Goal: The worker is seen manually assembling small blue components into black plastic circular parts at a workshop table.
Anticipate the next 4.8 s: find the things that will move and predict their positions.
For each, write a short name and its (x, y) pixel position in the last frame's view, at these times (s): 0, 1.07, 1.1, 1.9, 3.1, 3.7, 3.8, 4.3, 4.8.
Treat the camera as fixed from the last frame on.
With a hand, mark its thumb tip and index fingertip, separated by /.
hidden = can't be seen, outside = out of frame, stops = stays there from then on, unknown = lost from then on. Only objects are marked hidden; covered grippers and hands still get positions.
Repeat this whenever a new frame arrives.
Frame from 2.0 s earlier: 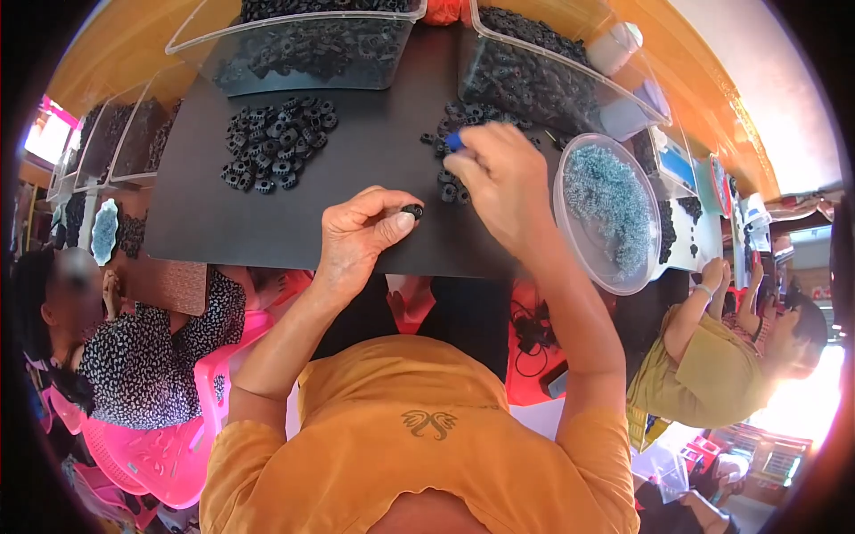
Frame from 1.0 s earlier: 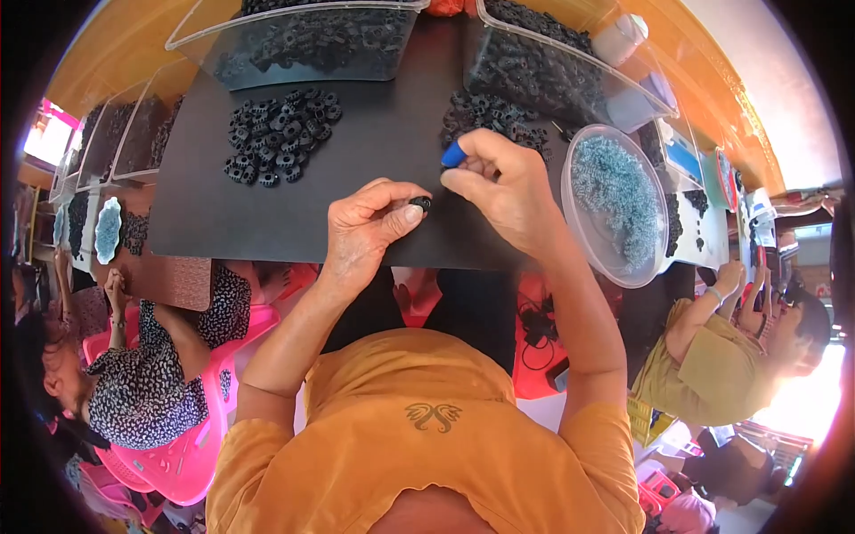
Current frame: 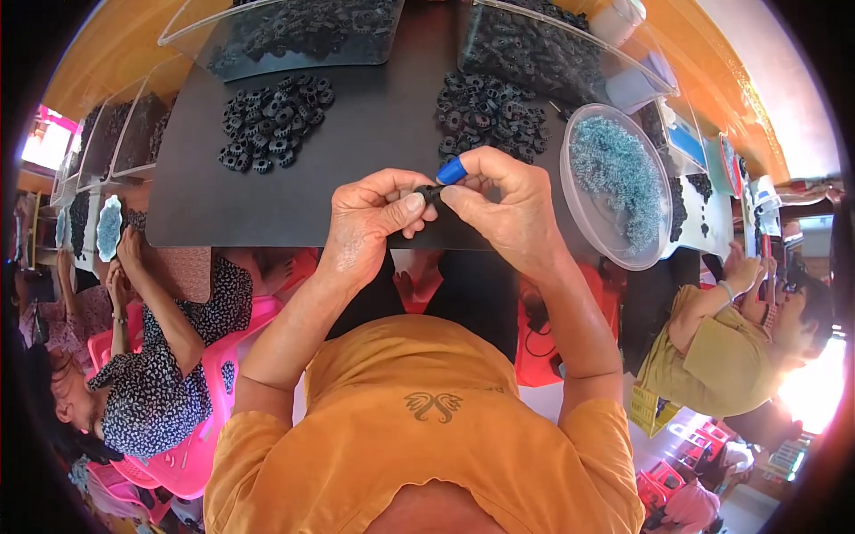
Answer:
black plastic ribbed wheel: hidden (451, 162) (451, 162) (451, 162) hidden (434, 161) (435, 161) (431, 172) (433, 175)
left hand: (422, 195)/(429, 185) (415, 194)/(417, 185) (410, 191)/(412, 179) (404, 201)/(424, 180) (450, 156)/(461, 137) (425, 165)/(426, 154) (421, 165)/(426, 153) (417, 178)/(422, 165) (422, 182)/(423, 171)
right hand: (450, 194)/(455, 182) (453, 202)/(462, 187) (454, 202)/(463, 184) (481, 194)/(485, 185) (489, 190)/(499, 182) (505, 209)/(513, 201) (561, 212)/(568, 206) (589, 195)/(596, 195) (606, 193)/(609, 186)

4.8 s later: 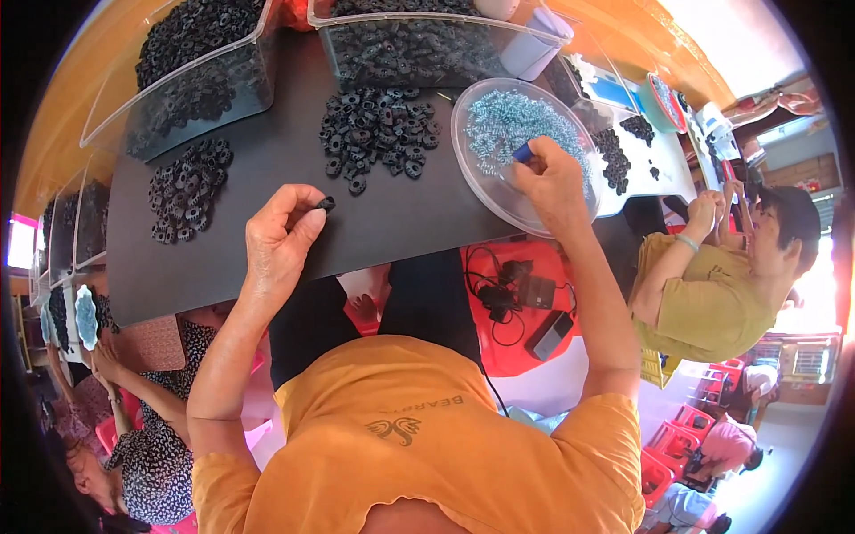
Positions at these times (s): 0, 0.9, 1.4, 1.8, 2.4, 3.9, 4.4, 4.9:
black plastic ribbed wheel: (325, 204) (343, 222) (335, 227) (327, 223) (319, 220) (309, 196) (309, 197) (315, 212)
left hand: (320, 213)/(319, 202) (341, 222)/(345, 214) (334, 226)/(341, 219) (327, 221)/(335, 211) (318, 221)/(323, 214) (309, 198)/(313, 190) (310, 199)/(315, 190) (314, 213)/(318, 203)
right hand: (519, 167)/(522, 160) (365, 212)/(365, 201) (359, 224)/(353, 215) (348, 232)/(342, 220) (369, 196)/(367, 183) (366, 193)/(362, 177) (378, 202)/(376, 191) (380, 212)/(372, 205)

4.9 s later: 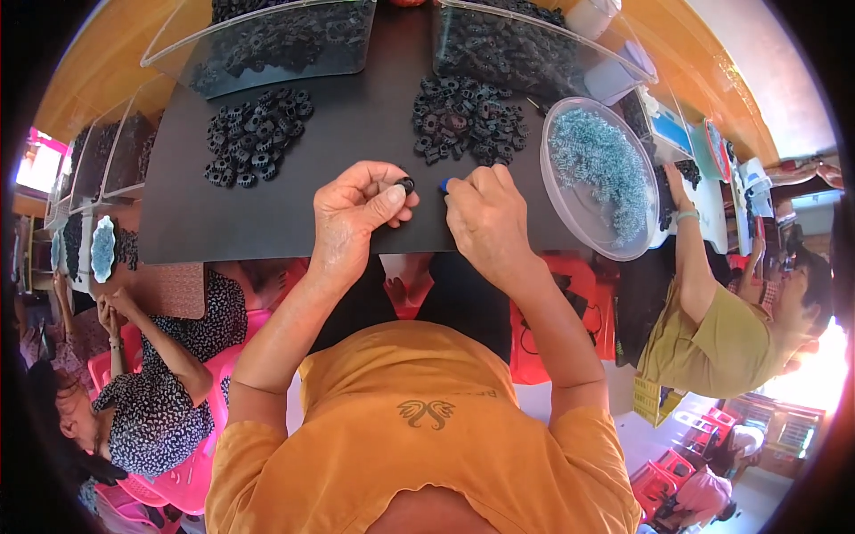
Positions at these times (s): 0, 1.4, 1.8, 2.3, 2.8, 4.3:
black plastic ribbed wheel: (405, 186) (430, 205) (427, 206) (424, 211) (425, 215) (407, 212)
left hand: (401, 186)/(404, 177) (425, 207)/(430, 198) (423, 210)/(428, 200) (421, 216)/(426, 202) (425, 220)/(429, 207) (412, 215)/(414, 202)
right hand: (459, 200)/(455, 191) (450, 192)/(446, 186) (450, 200)/(446, 194) (446, 205)/(447, 204) (447, 212)/(447, 201) (430, 216)/(438, 211)

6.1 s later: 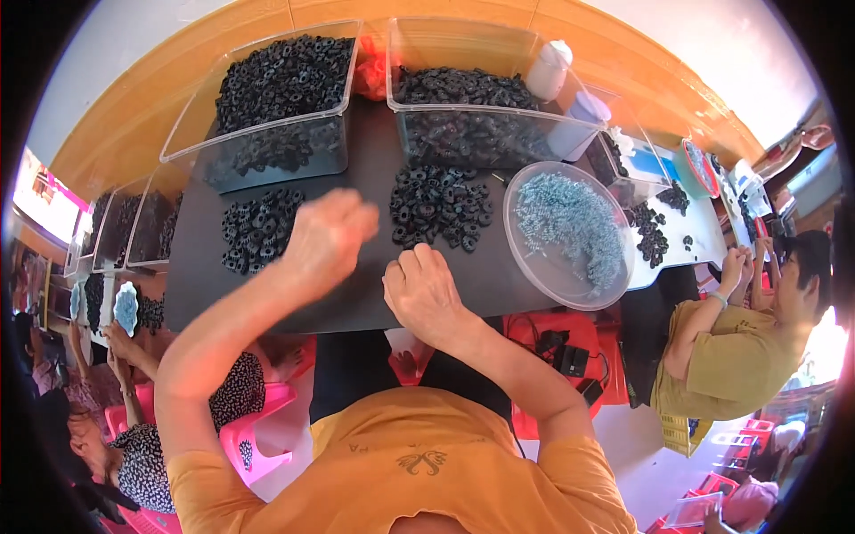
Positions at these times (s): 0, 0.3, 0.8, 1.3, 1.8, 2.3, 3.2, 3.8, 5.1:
black plastic ribbed wheel: hidden hidden hidden (372, 262) (324, 310) (400, 287) (386, 292) (362, 285) hidden
left hand: (365, 229)/(363, 225) (437, 98)/(444, 83) (404, 265)/(432, 229) (400, 343)/(404, 333) (436, 357)/(471, 327) (372, 300)/(373, 274) (393, 303)/(389, 277) (369, 289)/(370, 272) (413, 347)/(425, 336)
right hand: (395, 281)/(399, 280) (406, 284)/(412, 286) (406, 283)/(409, 280) (385, 255)/(401, 260) (336, 308)/(347, 304) (409, 272)/(405, 287) (397, 290)/(398, 290) (283, 430)/(290, 418) (344, 393)/(340, 377)

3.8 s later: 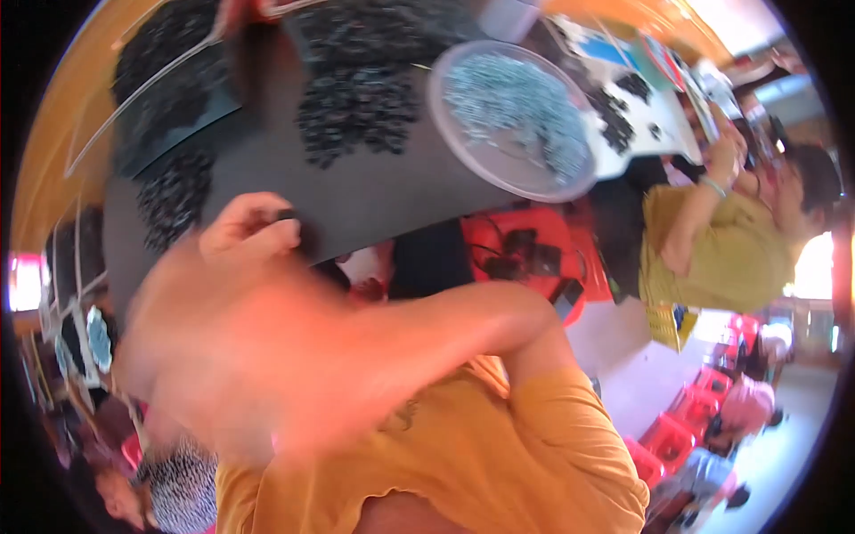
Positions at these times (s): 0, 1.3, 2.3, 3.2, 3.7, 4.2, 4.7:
black plastic ribbed wheel: (286, 216) hidden (300, 194) (305, 202) (305, 200) (335, 201) (343, 215)
small light blue spring: hidden hidden hidden hidden hidden (402, 171) (351, 209)
left hand: (296, 219)/(292, 199) (362, 276)/(374, 260) (302, 199)/(302, 184) (303, 204)/(304, 190) (303, 201)/(304, 188) (332, 206)/(335, 190) (337, 218)/(339, 202)
right hand: (213, 426)/(217, 408) (287, 352)/(272, 336) (386, 166)/(384, 153) (495, 148)/(489, 143) (515, 136)/(521, 131) (418, 177)/(416, 164) (359, 201)/(359, 193)

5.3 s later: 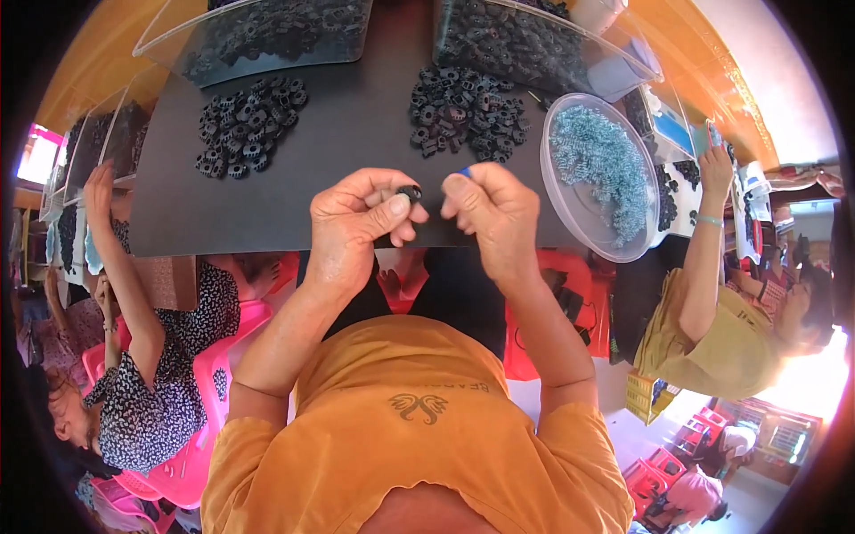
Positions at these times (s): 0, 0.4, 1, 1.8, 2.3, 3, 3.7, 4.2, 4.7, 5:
black plastic ribbed wheel: (409, 194) (390, 186) (391, 188) (395, 188) (404, 192) (407, 199) (406, 209) (404, 211) hidden hidden
left hand: (405, 197)/(410, 182) (388, 189)/(392, 173) (391, 192)/(394, 175) (392, 193)/(396, 178) (399, 196)/(403, 182) (408, 205)/(413, 189) (403, 214)/(408, 198) (410, 218)/(409, 205) (374, 190)/(384, 175) (396, 210)/(396, 198)
right hand: (450, 184)/(453, 190) (448, 162)/(443, 155) (430, 159)/(440, 152) (445, 188)/(443, 175) (426, 190)/(420, 177) (425, 196)/(428, 185) (423, 211)/(428, 202) (424, 213)/(433, 212) (465, 199)/(465, 181) (459, 203)/(460, 188)

